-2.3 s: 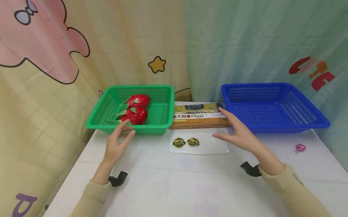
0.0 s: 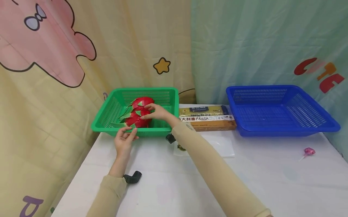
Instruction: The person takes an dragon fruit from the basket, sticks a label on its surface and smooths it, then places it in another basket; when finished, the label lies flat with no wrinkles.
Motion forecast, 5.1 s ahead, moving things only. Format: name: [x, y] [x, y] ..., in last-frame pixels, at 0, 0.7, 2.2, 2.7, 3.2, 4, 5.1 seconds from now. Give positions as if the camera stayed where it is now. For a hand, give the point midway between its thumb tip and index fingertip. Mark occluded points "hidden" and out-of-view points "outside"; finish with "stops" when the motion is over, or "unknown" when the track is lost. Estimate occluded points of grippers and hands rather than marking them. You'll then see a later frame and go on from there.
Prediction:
large red dragon fruit: [139, 118] [139, 119] [160, 110] [193, 139] [203, 172] stops
left hand: [132, 129] [132, 129] [132, 129] [141, 130] [191, 170] [190, 167] [179, 150]
right hand: [141, 112] [138, 113] [164, 105] [202, 132] [213, 163] [216, 168] [214, 149]

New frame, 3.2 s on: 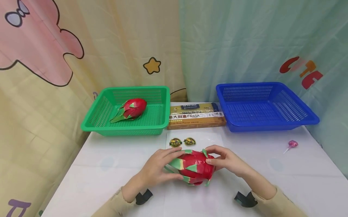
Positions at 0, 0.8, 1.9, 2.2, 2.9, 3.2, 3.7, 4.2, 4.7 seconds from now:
round black and gold label: [190, 141] [190, 141] [190, 141] [190, 141] [189, 141] [189, 139] [191, 135] [194, 143] [202, 147]
left hand: [182, 166] [182, 163] [171, 147] [170, 148] [170, 149] [170, 150] [178, 144] [188, 145] [196, 154]
right hand: [204, 158] [207, 163] [205, 145] [196, 144] [193, 145] [194, 140] [199, 138] [203, 149] [205, 147]

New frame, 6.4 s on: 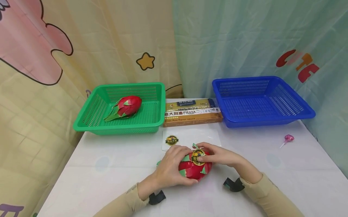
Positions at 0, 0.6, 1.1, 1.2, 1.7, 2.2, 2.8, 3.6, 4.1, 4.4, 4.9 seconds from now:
large red dragon fruit: [193, 165] [189, 159] stops
round black and gold label: [198, 157] [191, 158] [191, 156] [191, 157] [192, 158] [193, 161] [191, 160] stops
left hand: [195, 168] [188, 152] [189, 153] [189, 153] [187, 151] [187, 150] [185, 147] [186, 148] [189, 152] stops
right hand: [196, 154] [191, 151] [189, 149] [189, 148] [189, 148] [189, 147] [189, 150] [189, 151] [189, 148] stops

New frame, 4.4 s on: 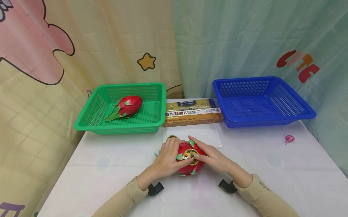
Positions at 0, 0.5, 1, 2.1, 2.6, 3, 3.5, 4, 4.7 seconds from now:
large red dragon fruit: [188, 158] [189, 158] [189, 158] [188, 156] [187, 156] [187, 155] [186, 156] [209, 164] [249, 102]
round black and gold label: [191, 157] [191, 158] [191, 158] [190, 154] [189, 153] [189, 153] [190, 153] [215, 162] [256, 104]
left hand: [188, 151] [189, 152] [187, 147] [189, 150] [189, 151] [187, 149] [186, 146] [192, 146] [226, 118]
right hand: [190, 147] [187, 148] [188, 146] [189, 145] [190, 145] [190, 144] [190, 144] [212, 154] [259, 99]

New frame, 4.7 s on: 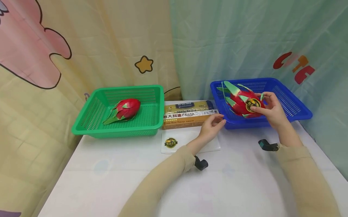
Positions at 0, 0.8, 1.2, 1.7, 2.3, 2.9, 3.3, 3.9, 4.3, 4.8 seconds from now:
large red dragon fruit: [246, 104] [238, 108] stops
smooth pinkish-red dragon fruit: [127, 109] [127, 109] [127, 109] [127, 109] [127, 109] [128, 109] [129, 109] [131, 111] [142, 101] [187, 132]
round black and gold label: [253, 105] [238, 110] stops
left hand: [224, 120] [226, 119] [214, 115] [143, 84] [119, 95] [119, 104] [124, 106] [122, 98] [129, 87] [177, 114]
right hand: [256, 100] [240, 106] [243, 95] [185, 101] [160, 120] [160, 121] [160, 121] [160, 121] [166, 114] [190, 130]

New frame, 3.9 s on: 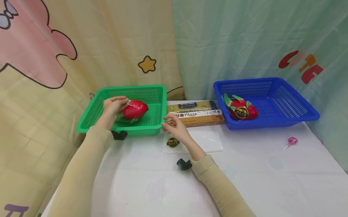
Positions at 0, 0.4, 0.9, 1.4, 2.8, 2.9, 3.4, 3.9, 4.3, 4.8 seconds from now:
smooth pinkish-red dragon fruit: [133, 110] [144, 101] [188, 131] [199, 156] [197, 169] stops
round black and gold label: [173, 142] [173, 142] [173, 142] [173, 142] [173, 142] [173, 142] [173, 142] [172, 142] [172, 140] [177, 133]
left hand: [125, 97] [131, 87] [177, 114] [191, 158] [166, 143] [165, 143] [163, 144] [163, 144] [163, 144] [168, 138]
right hand: [162, 121] [167, 113] [191, 130] [206, 153] [194, 140] [189, 140] [180, 142] [178, 143] [177, 141] [184, 133]

